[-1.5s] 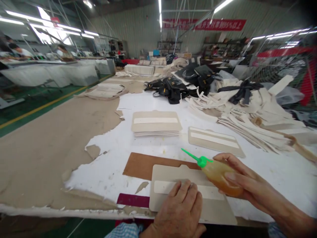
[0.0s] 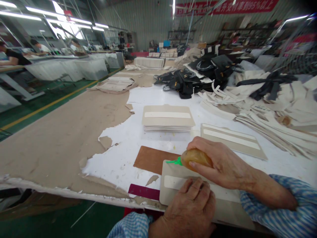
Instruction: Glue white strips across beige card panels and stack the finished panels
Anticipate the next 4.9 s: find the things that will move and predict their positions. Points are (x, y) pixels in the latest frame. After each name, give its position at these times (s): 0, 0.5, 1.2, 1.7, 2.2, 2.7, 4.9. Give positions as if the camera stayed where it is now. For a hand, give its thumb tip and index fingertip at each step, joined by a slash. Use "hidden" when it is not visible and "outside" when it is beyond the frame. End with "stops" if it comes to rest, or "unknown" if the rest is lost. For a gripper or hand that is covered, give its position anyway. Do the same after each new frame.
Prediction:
amber glue bottle with green nozzle: (196, 159) (204, 160) (229, 161) (229, 160) (234, 159) (250, 161) (293, 168)
left hand: (223, 226)/(213, 193) (220, 226)/(213, 193) (221, 229)/(213, 193) (221, 228)/(213, 193) (220, 228)/(213, 193) (220, 227)/(213, 194) (217, 223)/(212, 193)
right hand: (191, 160)/(188, 155) (195, 160)/(193, 155) (211, 160)/(212, 157) (210, 160)/(210, 157) (214, 159)/(214, 157) (227, 159)/(226, 158) (267, 164)/(262, 164)

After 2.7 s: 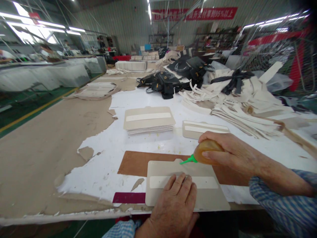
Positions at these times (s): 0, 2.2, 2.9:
amber glue bottle with green nozzle: (207, 152) (240, 152) (222, 151)
right hand: (200, 152)/(201, 151) (231, 151)/(230, 151) (213, 150)/(213, 148)

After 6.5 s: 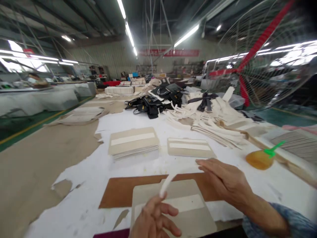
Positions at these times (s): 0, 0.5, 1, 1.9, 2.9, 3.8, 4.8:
narrow white strip: (177, 171) (171, 208) (172, 200) (168, 189) (165, 188) stops
left hand: (144, 208)/(165, 197) (145, 212)/(146, 204) (140, 202)/(134, 209) (134, 195)/(132, 185) (136, 191)/(130, 184) (136, 189)/(130, 183) (147, 212)/(147, 199)
right hand: (206, 169)/(195, 163) (203, 209)/(191, 201) (199, 190)/(203, 200) (191, 184)/(196, 183) (191, 184)/(194, 182) (191, 184)/(197, 186) (205, 183)/(200, 185)

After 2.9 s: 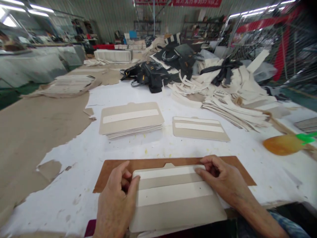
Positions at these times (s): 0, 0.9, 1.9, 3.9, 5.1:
beige card panel with white stripe: (175, 195) (175, 195) (175, 195) (203, 169) (200, 132)
narrow white strip: (168, 172) (168, 172) (171, 172) (195, 148) (197, 124)
left hand: (135, 175)/(128, 166) (135, 174)/(128, 166) (148, 200)/(148, 186) (170, 183)/(162, 154) (109, 135)/(107, 127)
right hand: (198, 168)/(201, 166) (199, 169)/(204, 170) (219, 172)/(212, 172) (237, 162)/(229, 148) (158, 121)/(157, 115)

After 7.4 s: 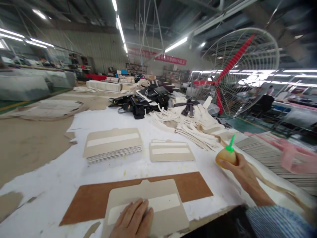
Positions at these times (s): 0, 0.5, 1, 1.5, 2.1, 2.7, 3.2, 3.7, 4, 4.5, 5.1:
amber glue bottle with green nozzle: (226, 157) (172, 183) (144, 182) (136, 182) (138, 176) (134, 176) (144, 174) (159, 171) (168, 170) (163, 170) (175, 169)
right hand: (219, 158)/(224, 154) (167, 185)/(167, 171) (139, 188)/(144, 175) (134, 185)/(134, 177) (136, 179)/(136, 174) (133, 179)/(134, 173) (143, 177)/(143, 172) (156, 175)/(157, 170) (164, 173)/(166, 169) (158, 174)/(161, 168) (169, 173)/(172, 168)

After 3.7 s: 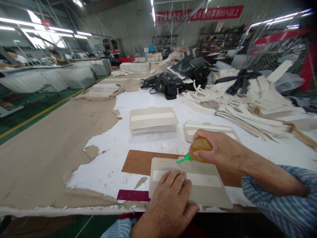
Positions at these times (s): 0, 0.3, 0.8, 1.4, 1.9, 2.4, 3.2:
amber glue bottle with green nozzle: (200, 149) (210, 150) (204, 149) (219, 151) (229, 153) (252, 156) (250, 156)
right hand: (195, 152)/(197, 148) (206, 153)/(207, 149) (198, 152)/(201, 147) (211, 153)/(214, 149) (221, 153)/(224, 151) (241, 154)/(243, 154) (242, 154)/(242, 153)

